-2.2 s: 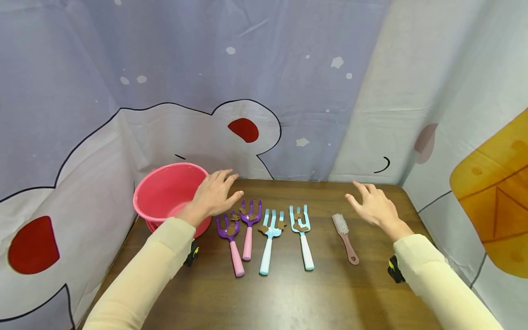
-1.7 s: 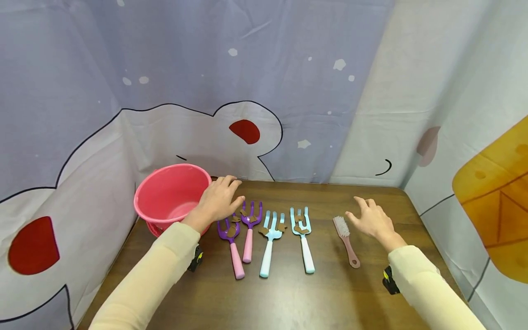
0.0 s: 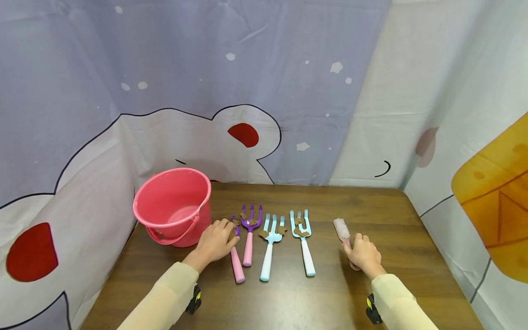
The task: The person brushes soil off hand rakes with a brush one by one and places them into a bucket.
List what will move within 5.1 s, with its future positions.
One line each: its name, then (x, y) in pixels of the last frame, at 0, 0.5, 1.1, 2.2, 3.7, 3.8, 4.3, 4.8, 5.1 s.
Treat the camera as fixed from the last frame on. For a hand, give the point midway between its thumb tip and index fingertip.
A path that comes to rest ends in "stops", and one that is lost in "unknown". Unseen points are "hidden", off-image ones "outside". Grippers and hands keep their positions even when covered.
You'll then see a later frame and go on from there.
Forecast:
purple hand rake with pink handle: (233, 249) (233, 249) (233, 249) (233, 249) (233, 248) (232, 248) (226, 248) (222, 247) (219, 247)
pink scrub brush: (346, 242) (346, 241) (346, 242) (340, 239) (337, 239) stops
left hand: (237, 231) (233, 240) (231, 245) (230, 248) (236, 257) (235, 257) (226, 255) (220, 251) (218, 252)

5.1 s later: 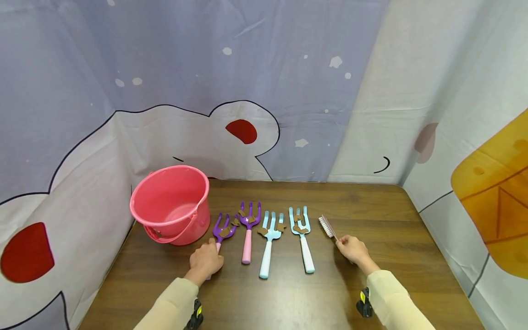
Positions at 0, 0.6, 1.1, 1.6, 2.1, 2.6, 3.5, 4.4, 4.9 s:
purple hand rake with pink handle: (218, 245) (215, 243) (214, 242) (223, 237) (235, 237) (245, 239) (258, 241) stops
pink scrub brush: (334, 236) (334, 235) (336, 230) (332, 226) (320, 220) (304, 222) (284, 236) (291, 232) (296, 233)
left hand: (216, 249) (211, 251) (210, 250) (217, 245) (229, 244) (238, 245) (250, 246) (250, 243) (249, 238)
right hand: (338, 242) (337, 242) (338, 236) (334, 229) (323, 225) (308, 226) (289, 237) (296, 234) (300, 235)

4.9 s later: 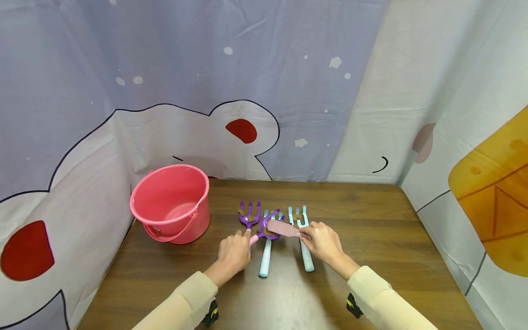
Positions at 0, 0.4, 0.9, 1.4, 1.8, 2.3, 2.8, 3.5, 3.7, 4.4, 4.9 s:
pink scrub brush: (295, 232) (295, 229) (290, 230) (293, 232) (295, 231) (290, 222) (289, 227) (297, 231) (297, 230) (292, 220) (292, 226)
right hand: (300, 234) (300, 231) (295, 232) (297, 234) (299, 233) (295, 225) (294, 229) (301, 233) (302, 232) (296, 223) (297, 228)

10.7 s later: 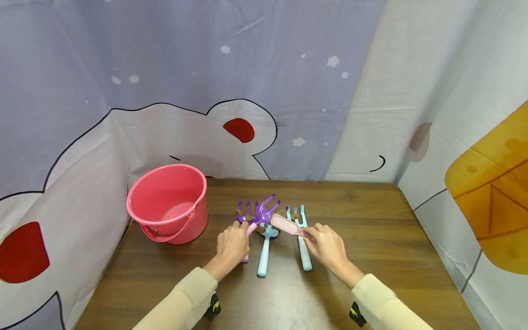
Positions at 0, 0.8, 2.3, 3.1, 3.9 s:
pink scrub brush: (298, 230) (309, 233) (288, 222) (295, 222) (306, 224)
right hand: (303, 234) (312, 236) (292, 226) (299, 224) (309, 227)

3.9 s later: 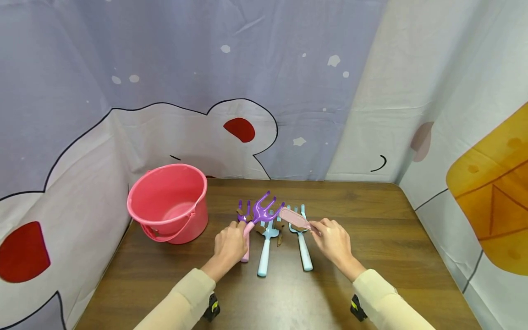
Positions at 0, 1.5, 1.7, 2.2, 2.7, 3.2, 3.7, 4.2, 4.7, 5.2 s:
purple hand rake with pink handle: (250, 225) (261, 231) (262, 231) (262, 232) (262, 234) (264, 234) (260, 231) (262, 230) (264, 227) (269, 225)
pink scrub brush: (306, 224) (288, 228) (290, 227) (293, 222) (300, 219) (303, 217) (315, 211) (318, 209) stops
left hand: (245, 231) (255, 236) (255, 236) (256, 237) (256, 238) (257, 239) (254, 237) (259, 236) (262, 236) (269, 235)
right hand: (310, 227) (291, 230) (293, 229) (297, 226) (303, 223) (307, 219) (317, 214) stops

